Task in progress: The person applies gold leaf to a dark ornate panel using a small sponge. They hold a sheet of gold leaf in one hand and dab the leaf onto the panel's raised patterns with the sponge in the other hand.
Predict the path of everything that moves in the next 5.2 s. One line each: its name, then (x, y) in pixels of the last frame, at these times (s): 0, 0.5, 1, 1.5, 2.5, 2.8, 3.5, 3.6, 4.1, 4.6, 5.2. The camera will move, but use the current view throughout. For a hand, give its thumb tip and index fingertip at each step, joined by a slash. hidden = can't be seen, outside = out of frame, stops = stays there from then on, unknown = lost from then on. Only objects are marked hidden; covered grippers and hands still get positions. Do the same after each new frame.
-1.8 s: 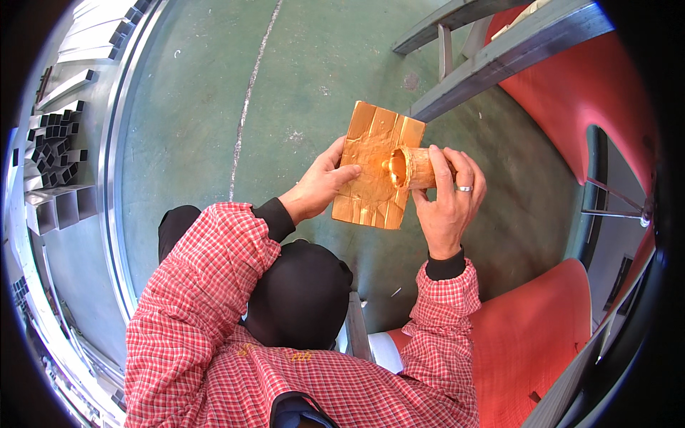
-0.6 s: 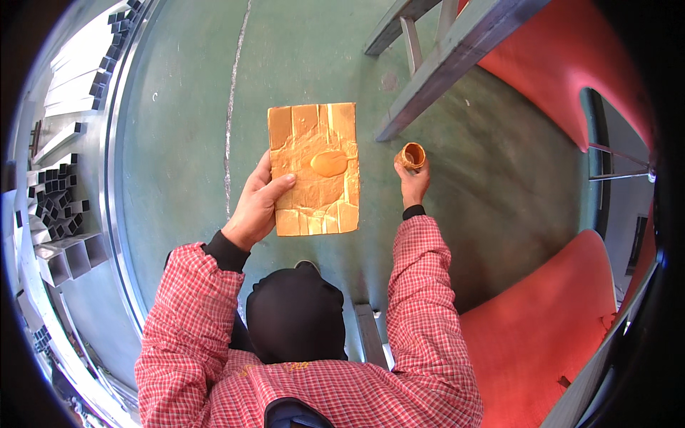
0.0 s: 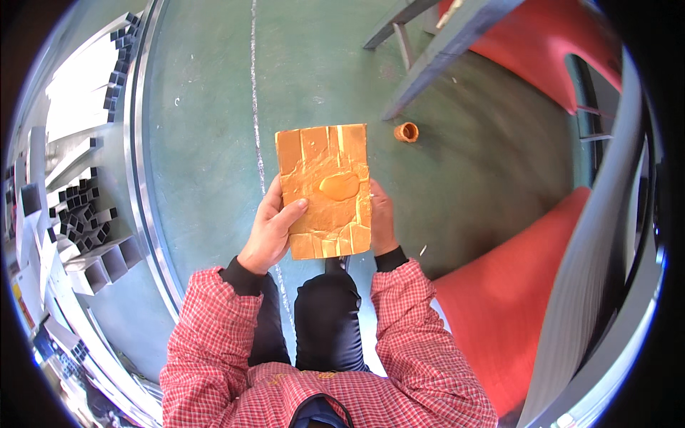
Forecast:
gold-coated cardboard palette: (324, 192) (347, 148) (545, 297) (537, 421) (544, 415) (545, 414) (584, 362) (587, 356) (577, 370) (571, 378) (574, 375)
small gold-stained white sponge: hidden hidden (544, 202) (593, 359) (549, 426) (561, 413) (596, 358) (597, 354) (601, 313) (579, 308) (581, 302)
left hand: (304, 202)/(302, 168) (327, 153)/(322, 127) (536, 338)/(523, 233) outside/(542, 410) unknown
right hand: (358, 189)/(353, 176) (362, 137)/(334, 130) (547, 220)/(537, 194) (588, 368)/(599, 350) (549, 425)/(556, 424) (559, 413)/(565, 411) (594, 358)/(599, 358) (598, 351)/(602, 351) (601, 313)/(604, 311) (579, 307)/(581, 306) (581, 301)/(583, 300)

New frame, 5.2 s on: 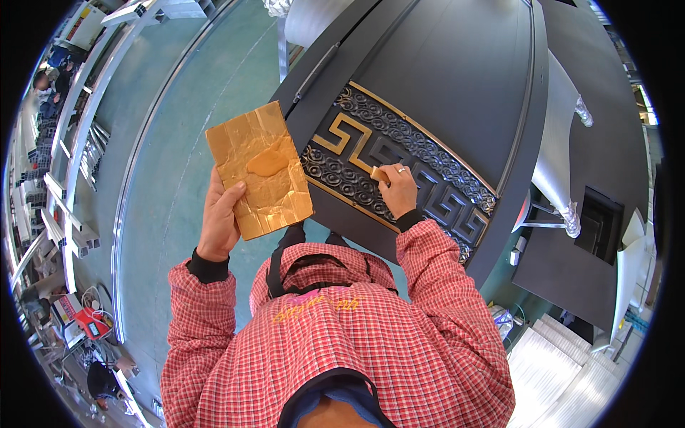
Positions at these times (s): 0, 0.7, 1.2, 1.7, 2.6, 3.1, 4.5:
gold-coated cardboard palette: (260, 171) (262, 168) (253, 171) (246, 171) (246, 171) (253, 173) (281, 199)
small gold-stained white sponge: (379, 174) (383, 169) (375, 156) (372, 153) (396, 152) (385, 184) (417, 193)
left hand: (241, 183)/(236, 153) (243, 182)/(235, 151) (235, 185)/(226, 156) (228, 188)/(219, 157) (227, 188)/(218, 156) (234, 188)/(225, 156) (261, 209)/(256, 174)
right hand: (382, 180)/(382, 171) (392, 170)/(386, 163) (382, 162)/(378, 152) (380, 152)/(374, 148) (404, 155)/(399, 147) (396, 181)/(388, 178) (421, 202)/(422, 187)

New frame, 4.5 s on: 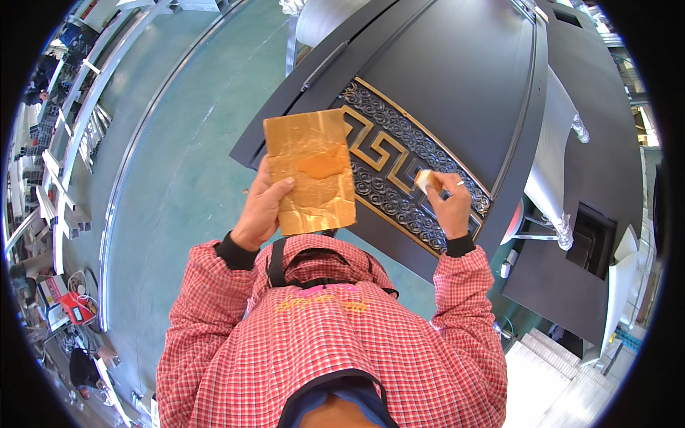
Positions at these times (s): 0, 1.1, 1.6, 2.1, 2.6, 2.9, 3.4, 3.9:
gold-coated cardboard palette: (310, 172) (321, 176) (323, 181) (319, 185) (314, 187) (310, 187) (313, 186) (326, 182)
small gold-stained white sponge: (427, 181) (417, 186) (417, 188) (420, 168) (421, 175) (406, 166) (416, 161) (439, 179)
left hand: (291, 179)/(287, 147) (302, 186)/(296, 151) (307, 193)/(296, 159) (303, 198)/(289, 165) (298, 199)/(284, 167) (294, 202)/(278, 168) (296, 200)/(283, 168) (309, 195)/(297, 162)
right hand: (430, 189)/(431, 175) (418, 193)/(422, 182) (420, 194)/(420, 187) (425, 173)/(424, 166) (425, 180)/(423, 172) (413, 163)/(409, 161) (422, 164)/(419, 158) (442, 182)/(441, 175)

